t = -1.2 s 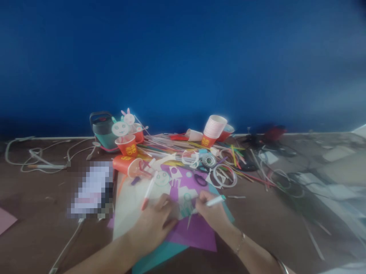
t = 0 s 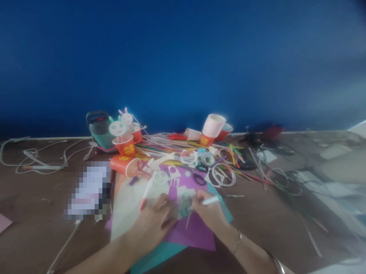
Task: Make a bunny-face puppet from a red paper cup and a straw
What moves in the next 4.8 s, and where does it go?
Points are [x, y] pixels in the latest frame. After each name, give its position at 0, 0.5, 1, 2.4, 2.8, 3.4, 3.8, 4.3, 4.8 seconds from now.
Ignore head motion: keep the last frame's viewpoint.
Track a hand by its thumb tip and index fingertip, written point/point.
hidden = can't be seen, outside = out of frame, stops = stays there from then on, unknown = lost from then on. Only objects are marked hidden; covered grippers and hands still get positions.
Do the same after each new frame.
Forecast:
white marker with teal end: [208, 201] [207, 201] [208, 200] hidden [164, 215] [144, 199] [130, 188] stops
black-handled scissors: [197, 177] [197, 177] [197, 177] [197, 177] [197, 177] [197, 177] [201, 172] [210, 196] [198, 222]

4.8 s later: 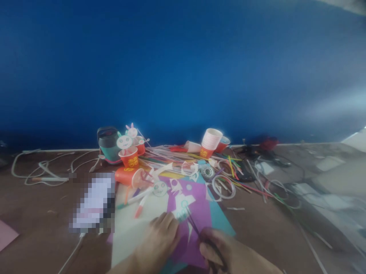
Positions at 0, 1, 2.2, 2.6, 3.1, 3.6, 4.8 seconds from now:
black-handled scissors: [200, 234] [195, 229] [202, 207] [199, 199] [197, 203] [198, 203] [187, 241]
white paper piece with teal drawing: [182, 209] [181, 209] [179, 210] [179, 209] [178, 210] [178, 209] [178, 216]
left hand: [172, 225]/[176, 234] [171, 224]/[176, 232] [174, 223]/[176, 230] [174, 224]/[177, 230] [173, 224]/[179, 228] [172, 220]/[176, 225] [169, 230]/[174, 232]
right hand: [197, 249]/[203, 254] [188, 231]/[191, 241] [201, 217]/[206, 217] [200, 211]/[200, 211] [201, 212]/[199, 211] [198, 209]/[199, 209] [179, 251]/[187, 256]

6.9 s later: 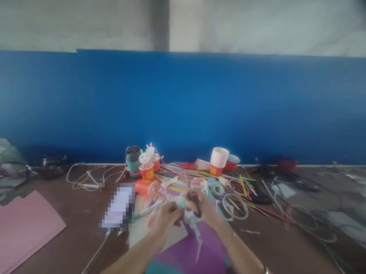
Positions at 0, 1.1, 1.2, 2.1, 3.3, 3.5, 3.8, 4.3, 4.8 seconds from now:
black-handled scissors: [192, 202] [183, 218] stops
white paper piece with teal drawing: [180, 202] [172, 201] stops
left hand: [184, 210]/[180, 215] [177, 207]/[176, 213] [177, 206]/[176, 213] [176, 207]/[176, 211] [175, 205]/[177, 203] [175, 205]/[176, 202] [174, 205]/[176, 203] stops
right hand: [183, 202]/[187, 200] [175, 222]/[176, 219] [174, 222]/[176, 220] [174, 222]/[175, 219] [174, 219]/[178, 222] [173, 219]/[179, 222] [172, 221]/[178, 223] [171, 222]/[178, 224] [171, 224]/[177, 223]

